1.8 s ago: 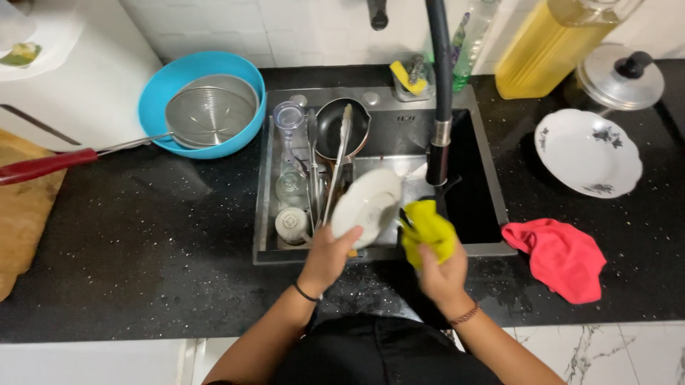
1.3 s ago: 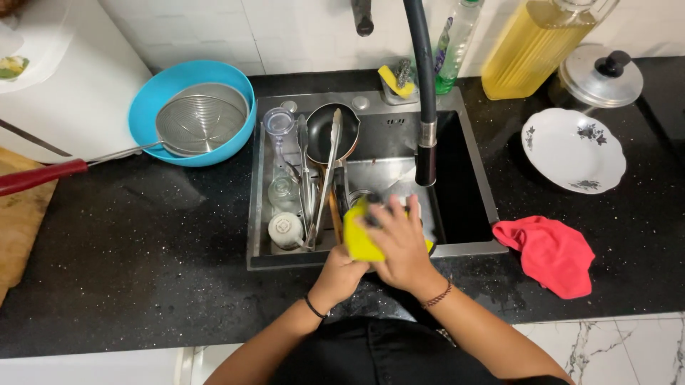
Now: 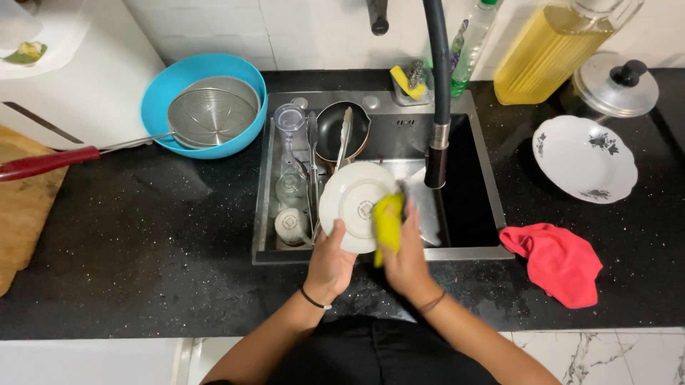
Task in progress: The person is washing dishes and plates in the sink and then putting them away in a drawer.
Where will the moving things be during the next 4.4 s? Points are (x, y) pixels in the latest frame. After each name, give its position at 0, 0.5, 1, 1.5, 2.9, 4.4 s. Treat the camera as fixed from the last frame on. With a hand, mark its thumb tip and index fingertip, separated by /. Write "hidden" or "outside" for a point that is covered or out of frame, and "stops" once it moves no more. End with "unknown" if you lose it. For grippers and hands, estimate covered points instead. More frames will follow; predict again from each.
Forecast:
small saucer with brown and blue patterned rim: (361, 206) (374, 220) (368, 240) (340, 243) (453, 302) outside
yellow and grey cloth: (389, 225) (368, 241) (378, 242) (386, 275) (429, 235) (429, 235)
brown cabinet door with gold handle: hidden hidden hidden hidden (199, 334) outside
left hand: (341, 221)/(351, 204) (353, 236)/(361, 222) (345, 248)/(359, 235) (307, 259)/(326, 240) (271, 329)/(280, 319) outside
right hand: (386, 237)/(393, 204) (364, 240)/(367, 200) (370, 253)/(369, 214) (382, 292)/(376, 281) (484, 304)/(455, 285) outside/(323, 379)

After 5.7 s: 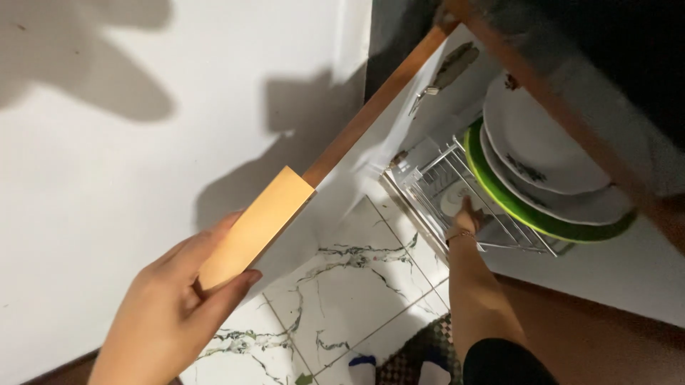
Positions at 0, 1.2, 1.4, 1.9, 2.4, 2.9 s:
small saucer with brown and blue patterned rim: (458, 200) (466, 191) (450, 201) (469, 263) (501, 362) outside
brown cabinet door with gold handle: (342, 171) (383, 141) (426, 128) hidden hidden hidden
left hand: (252, 278)/(239, 220) (272, 280)/(259, 221) (298, 284)/(283, 225) (468, 306)/(426, 288) (523, 264)/(497, 256) (523, 235)/(509, 230)
right hand: (470, 193)/(484, 212) (471, 196)/(491, 210) (463, 211)/(461, 212) unknown

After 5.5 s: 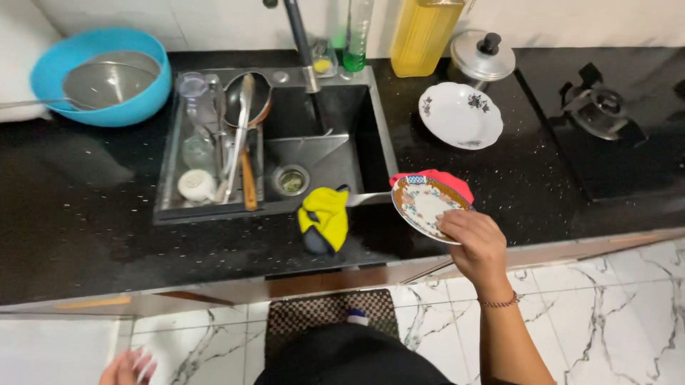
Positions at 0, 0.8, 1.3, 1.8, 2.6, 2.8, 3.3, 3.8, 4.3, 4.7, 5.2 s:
small saucer with brown and blue patterned rim: (430, 209) (326, 244) (159, 151) (158, 140) (136, 185) (138, 183) (138, 182) (148, 169) stops
yellow and grey cloth: (323, 219) (323, 219) (323, 219) (323, 219) (323, 219) (323, 219) (323, 219) (323, 219) (323, 219) (323, 219) (349, 211)
large white plate with black flowers: (460, 115) (460, 115) (460, 115) (460, 115) (460, 115) (460, 115) (460, 115) (460, 115) (460, 115) (460, 115) (482, 116)
left hand: (135, 348)/(136, 340) (295, 246)/(301, 237) (133, 281)/(119, 267) (126, 272)/(115, 255) (122, 272)/(115, 258) (122, 271)/(116, 258) (124, 267)/(121, 255) (133, 265)/(125, 255) (176, 249)/(172, 238) (335, 202)/(333, 188) (341, 207)/(339, 198)
right hand: (447, 227)/(442, 222) (346, 252)/(335, 252) (182, 168)/(169, 154) (162, 158)/(167, 148) (153, 201)/(128, 194) (155, 201)/(130, 192) (152, 210)/(130, 195) (153, 226)/(136, 207) (391, 176)/(387, 168) (527, 139)/(523, 141) (510, 130)/(502, 135)

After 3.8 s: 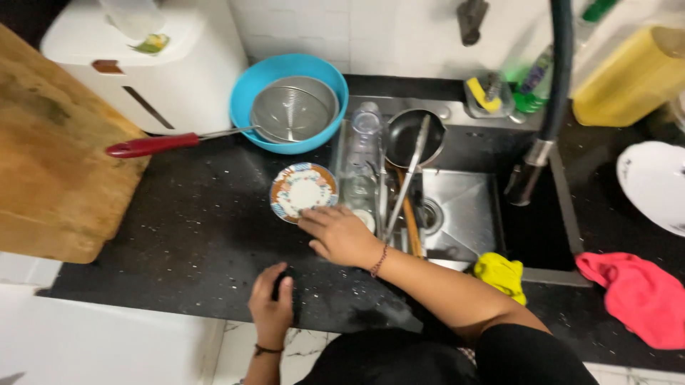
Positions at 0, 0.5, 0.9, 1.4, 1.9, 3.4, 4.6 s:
yellow and grey cloth: (500, 277) (500, 277) (500, 277) (521, 278) (521, 277) (545, 282) (517, 287)
large white plate with black flowers: (655, 186) (655, 186) (655, 186) (677, 190) (678, 187) (672, 211) (384, 253)
left hand: (286, 278)/(281, 266) (341, 281)/(338, 268) (516, 272)/(515, 256) (514, 275)/(513, 264) (512, 273)/(510, 263) (538, 264)/(528, 243) (343, 276)/(355, 261)
right hand: (316, 247)/(303, 225) (592, 260)/(585, 247) outside outside outside outside/(684, 211) (507, 271)/(499, 251)

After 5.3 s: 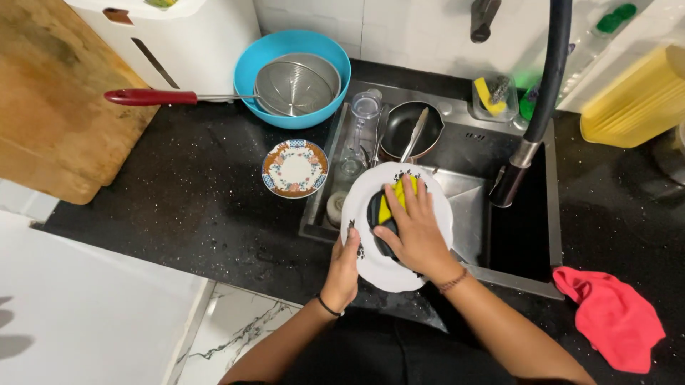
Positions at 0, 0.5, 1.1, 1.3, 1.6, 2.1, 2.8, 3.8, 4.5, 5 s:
yellow and grey cloth: (394, 209) (400, 220) (416, 208) (382, 221) (422, 193) (425, 189) (404, 234) (413, 256) (438, 319) (541, 315)
large white plate with black flowers: (396, 227) (383, 216) (376, 211) (399, 211) (388, 219) (398, 224) (387, 223) (393, 255) (431, 255) (462, 269)
left hand: (351, 231)/(364, 217) (335, 220)/(356, 210) (335, 217)/(351, 204) (354, 220)/(365, 203) (346, 222)/(362, 207) (355, 222)/(372, 208) (345, 229)/(362, 214) (349, 256)/(366, 241) (380, 266)/(392, 246) (394, 277)/(385, 242)
right hand: (374, 235)/(386, 190) (389, 254)/(378, 220) (396, 233)/(398, 195) (370, 254)/(368, 212) (397, 224)/(402, 184) (401, 219)/(405, 178) (390, 256)/(394, 214) (394, 270)/(407, 230) (428, 346)/(418, 295) (522, 320)/(512, 301)

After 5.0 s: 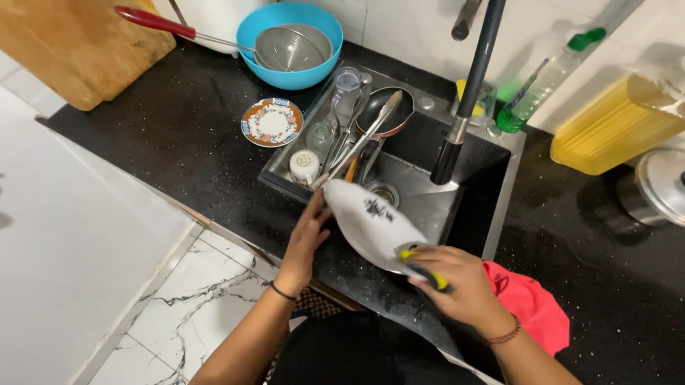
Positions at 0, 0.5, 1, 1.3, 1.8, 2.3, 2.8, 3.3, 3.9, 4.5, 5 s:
yellow and grey cloth: (424, 267) (445, 233) (368, 199) (350, 230) (374, 224) (396, 207) (386, 204) (365, 230) (390, 242) (372, 212) (371, 220)
large white plate with black flowers: (377, 227) (371, 225) (384, 241) (354, 216) (377, 242) (352, 231) (372, 247) (374, 232) (346, 223) (371, 252) (371, 259)
left hand: (311, 217)/(321, 197) (313, 221)/(339, 223) (331, 226)/(351, 239) (295, 212)/(319, 203) (328, 228)/(353, 238) (296, 221)/(320, 216) (328, 234)/(349, 247) (323, 236)/(346, 242) (293, 222)/(321, 221) (331, 240)/(355, 249) (336, 247)/(353, 262)
right hand: (418, 282)/(412, 262) (435, 229)/(435, 217) (342, 238)/(347, 192) (345, 278)/(326, 252) (362, 271)/(352, 239) (390, 225)/(390, 196) (380, 222)/(376, 192) (338, 279)/(325, 249) (368, 260)/(377, 224) (344, 244)/(340, 210) (341, 256)/(338, 221)

